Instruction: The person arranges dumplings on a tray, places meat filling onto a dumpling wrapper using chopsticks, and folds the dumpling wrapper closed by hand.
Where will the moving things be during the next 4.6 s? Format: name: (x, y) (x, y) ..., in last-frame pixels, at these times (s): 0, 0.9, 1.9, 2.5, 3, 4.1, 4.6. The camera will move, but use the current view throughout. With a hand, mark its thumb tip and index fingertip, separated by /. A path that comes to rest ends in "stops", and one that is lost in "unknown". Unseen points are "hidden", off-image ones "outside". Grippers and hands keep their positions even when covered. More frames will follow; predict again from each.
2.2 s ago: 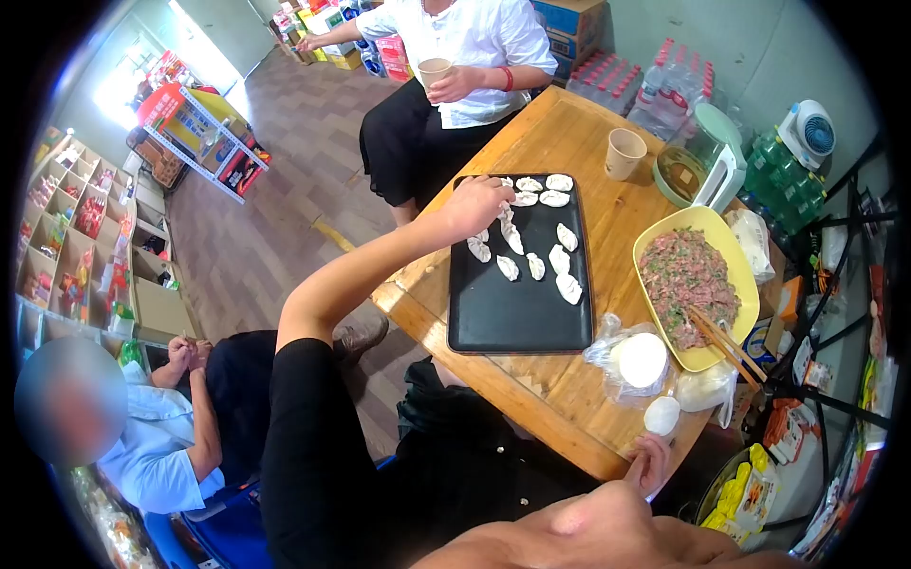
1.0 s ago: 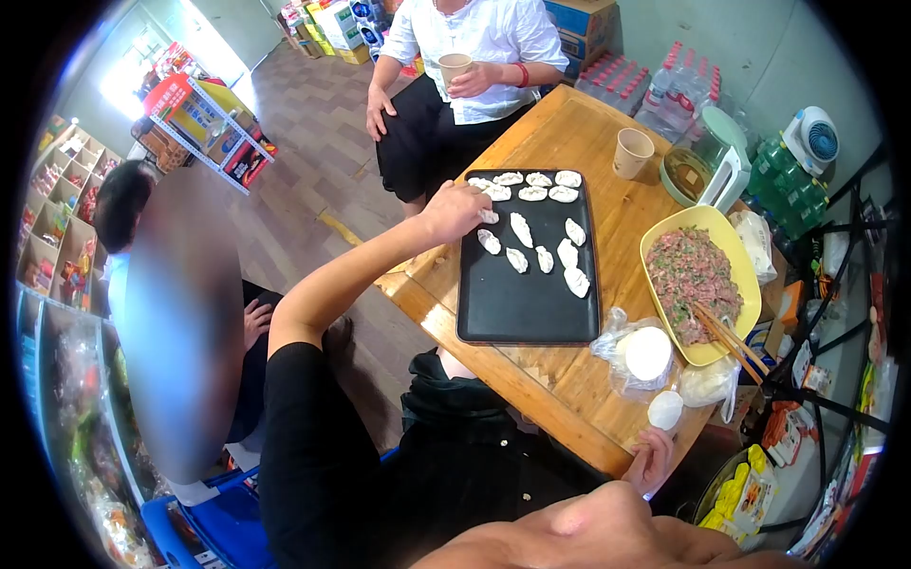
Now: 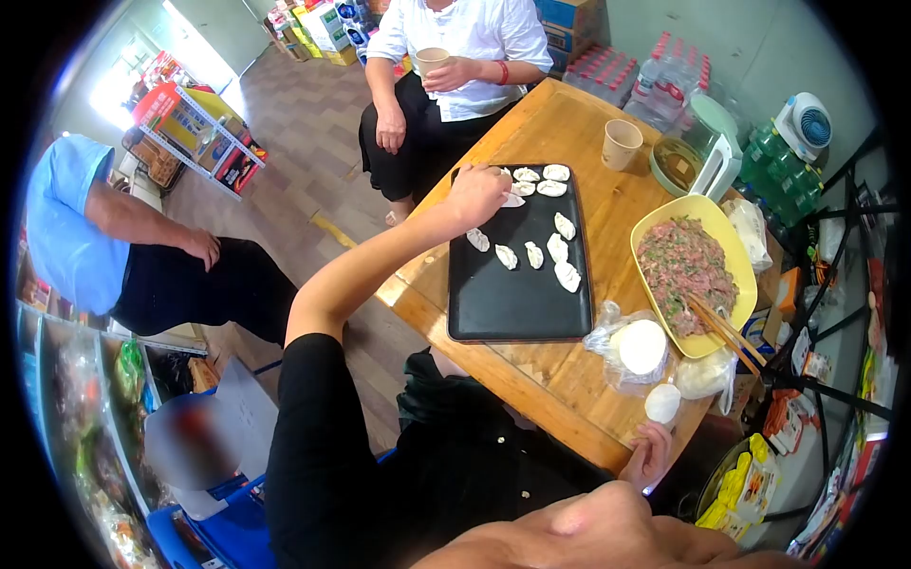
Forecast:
white folded dumpling: (564, 226) (552, 200) stops
white folded dumpling: (478, 239) (478, 239) (477, 244) (476, 233) (476, 220) stops
white folded dumpling: (505, 256) (505, 256) (505, 256) (505, 256) (518, 224) hidden hidden
white folded dumpling: (534, 255) (534, 255) (534, 255) (534, 255) (534, 255) (542, 249) (530, 231)
left hand: (501, 198)/(503, 192) (546, 197)/(544, 193) (475, 245)/(482, 236) (485, 235)/(495, 221) (513, 228)/(510, 221) (536, 246)/(537, 240) (527, 233)/(528, 230)

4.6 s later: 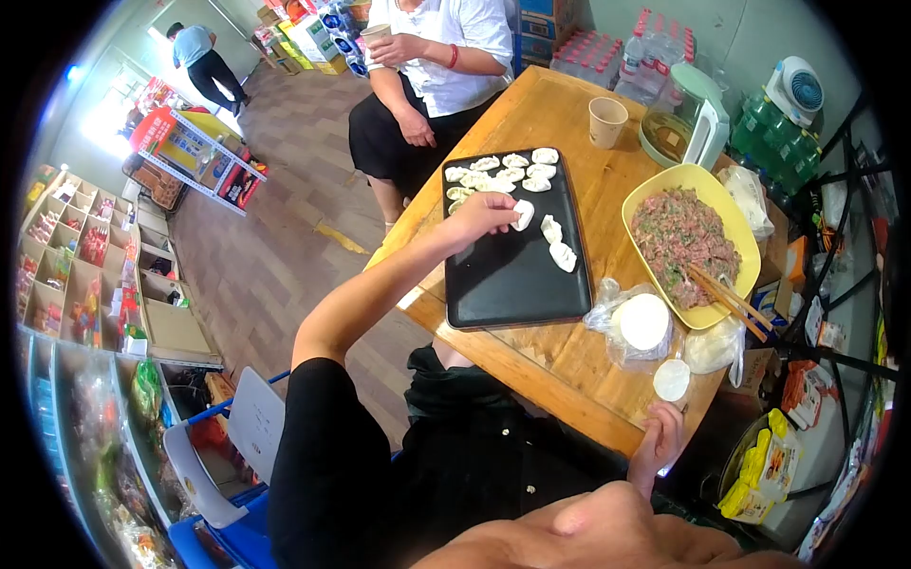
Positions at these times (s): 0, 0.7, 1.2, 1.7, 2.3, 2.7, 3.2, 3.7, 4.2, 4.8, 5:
white folded dumpling: (522, 215) (539, 190) (537, 199) stops
white folded dumpling: (551, 229) (551, 229) (551, 229) (550, 232) (562, 201) stops
white folded dumpling: (562, 256) (562, 256) (562, 256) (562, 256) (562, 256) (571, 258) (500, 235) (468, 230) (463, 223) stops
left hand: (517, 216)/(519, 214) (536, 190)/(529, 187) (531, 202)/(543, 194) (545, 232)/(552, 228) (559, 194)/(565, 194) (565, 254)/(571, 248) (494, 232)/(494, 229) (466, 235)/(461, 227) (455, 223)/(453, 220) (435, 270)/(441, 252) (464, 369)/(472, 365)
right hand: (659, 420)/(654, 408) (658, 420)/(655, 409) (659, 419)/(654, 409) (659, 419)/(655, 411) (659, 420)/(654, 411) (661, 420)/(656, 410) (653, 424)/(649, 412) (653, 423)/(648, 409) (652, 426)/(646, 414) (653, 414)/(658, 397) (629, 403)/(634, 376)

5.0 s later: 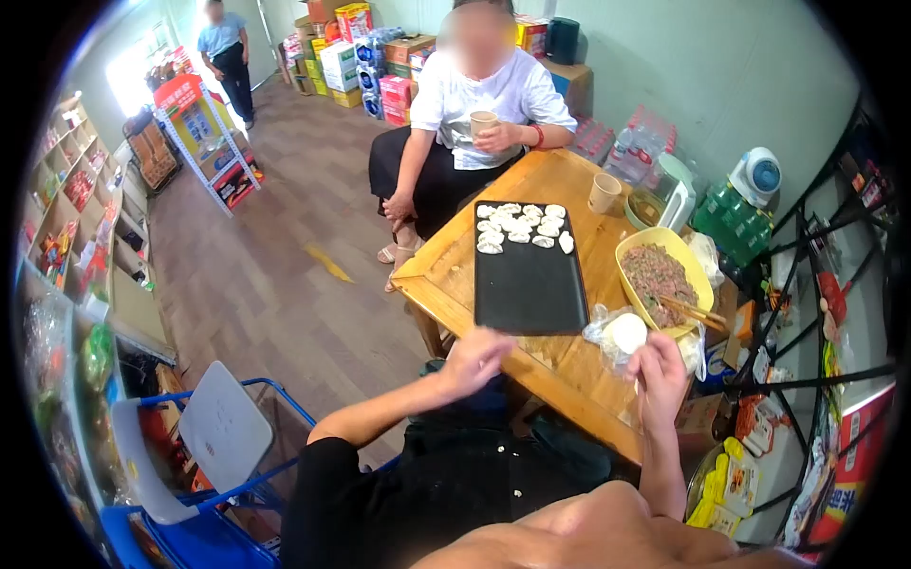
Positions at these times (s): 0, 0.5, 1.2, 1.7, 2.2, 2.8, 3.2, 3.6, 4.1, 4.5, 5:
left hand: (502, 352)/(512, 346) (530, 430)/(536, 428) (530, 428)/(539, 426) (540, 423)/(541, 420) (544, 422)/(546, 418) (549, 424)/(550, 419) (544, 426)/(543, 420) (543, 427)/(544, 419) (543, 431)/(545, 426) (534, 430)/(538, 425) (568, 430)/(564, 430)
right hand: (645, 351)/(645, 334) (600, 322)/(597, 297) (633, 418)/(626, 361) (629, 454)/(632, 385) (633, 451)/(641, 388) (620, 463)/(637, 404) (620, 462)/(641, 409) (616, 459)/(639, 409) (575, 384)/(586, 360) (536, 442)/(531, 432) (587, 439)/(584, 429)

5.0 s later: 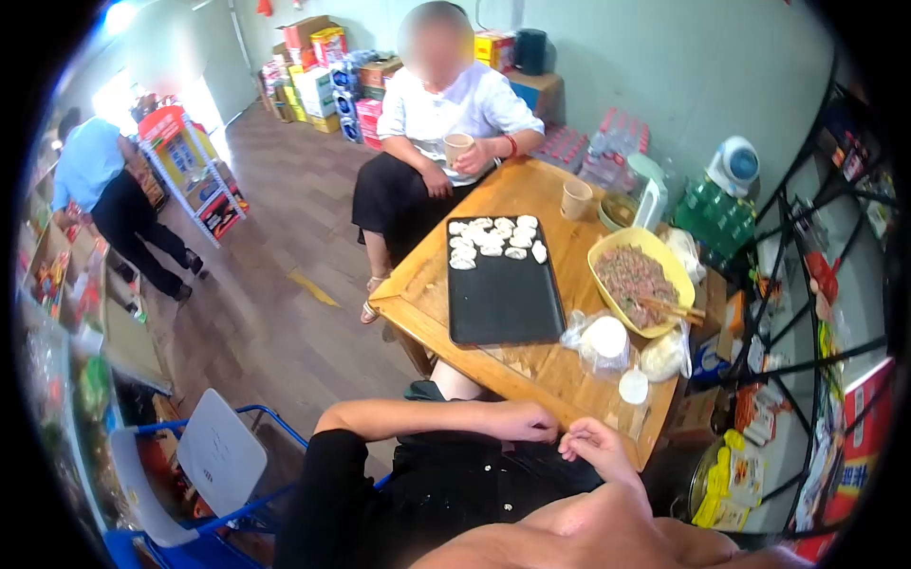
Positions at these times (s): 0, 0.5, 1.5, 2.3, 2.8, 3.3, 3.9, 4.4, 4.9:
left hand: (549, 438)/(546, 439) (605, 349)/(609, 338) (606, 345)/(616, 335) (603, 341)/(612, 314) (604, 340)/(612, 314) (602, 341)/(612, 313) (617, 357)/(625, 342) stops
right hand: (568, 446)/(565, 437) (594, 412)/(595, 403) (622, 391)/(622, 383) (619, 377)/(630, 357) (614, 380)/(629, 356) (613, 380)/(625, 357) (621, 375)/(635, 353) stops

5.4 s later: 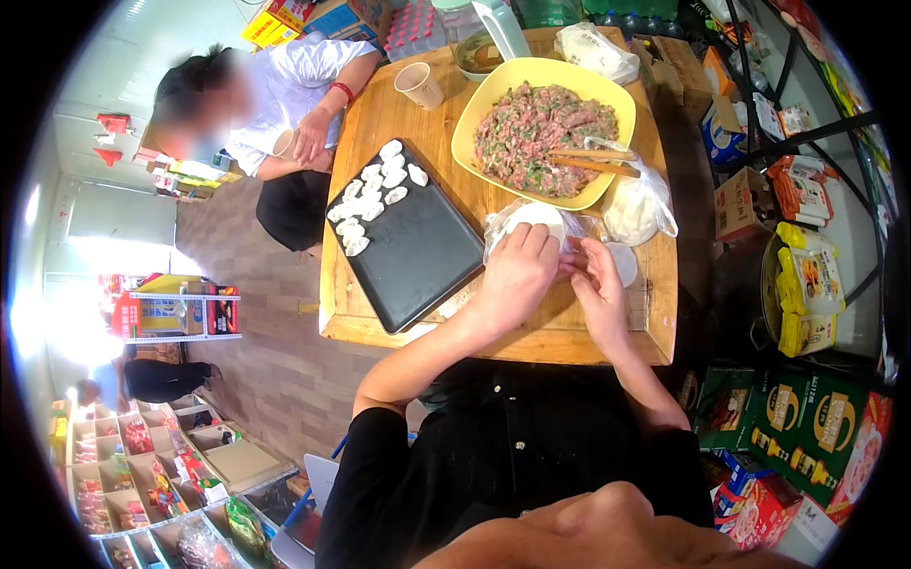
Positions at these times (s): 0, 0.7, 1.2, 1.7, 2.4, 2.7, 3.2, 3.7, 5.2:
round white dumpling wrapper: hidden (535, 222) (541, 223) (541, 225) (543, 225) (544, 225) (547, 222) (491, 216) (455, 393)
left hand: (551, 260)/(549, 252) (534, 241)/(529, 239) (545, 251)/(540, 239) (543, 248)/(539, 240) (544, 249)/(538, 241) (546, 254)/(538, 239) (547, 252)/(541, 242) (476, 212)/(482, 213) (430, 372)/(462, 366)
right hand: (573, 276)/(578, 239) (555, 285)/(554, 260) (563, 262)/(564, 241) (561, 262)/(568, 238) (557, 254)/(571, 226) (557, 252)/(569, 226) (559, 249)/(556, 225) (557, 249)/(567, 223) (384, 535)/(358, 551)

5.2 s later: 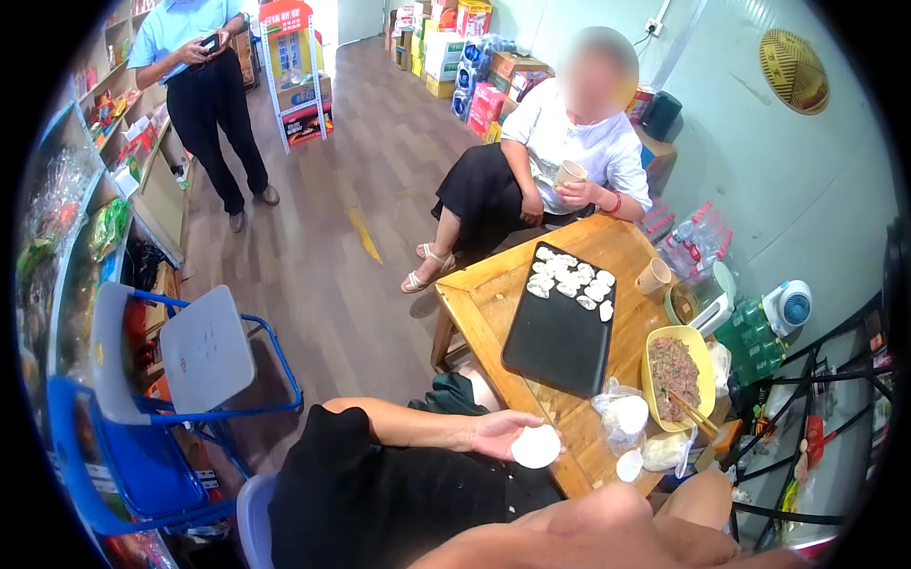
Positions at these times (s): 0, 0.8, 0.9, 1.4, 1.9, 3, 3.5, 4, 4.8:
round white dumpling wrapper: (535, 447) (515, 435) (510, 432) (503, 427) (501, 429) (506, 421) (497, 431) (505, 433) (570, 448)
left hand: (541, 420)/(561, 437) (518, 436)/(547, 441) (513, 434)/(543, 439) (504, 424)/(541, 423) (503, 427)/(536, 424) (492, 423)/(511, 419) (498, 422)/(523, 425) (508, 429)/(532, 435) (575, 443)/(582, 456)
right hand: (574, 513)/(586, 515) (577, 486)/(585, 481) (579, 463)/(587, 453) (537, 443)/(535, 444) (519, 436)/(521, 431) (518, 422)/(517, 413) (511, 422)/(511, 410) (559, 443)/(558, 437) (685, 445)/(707, 435)

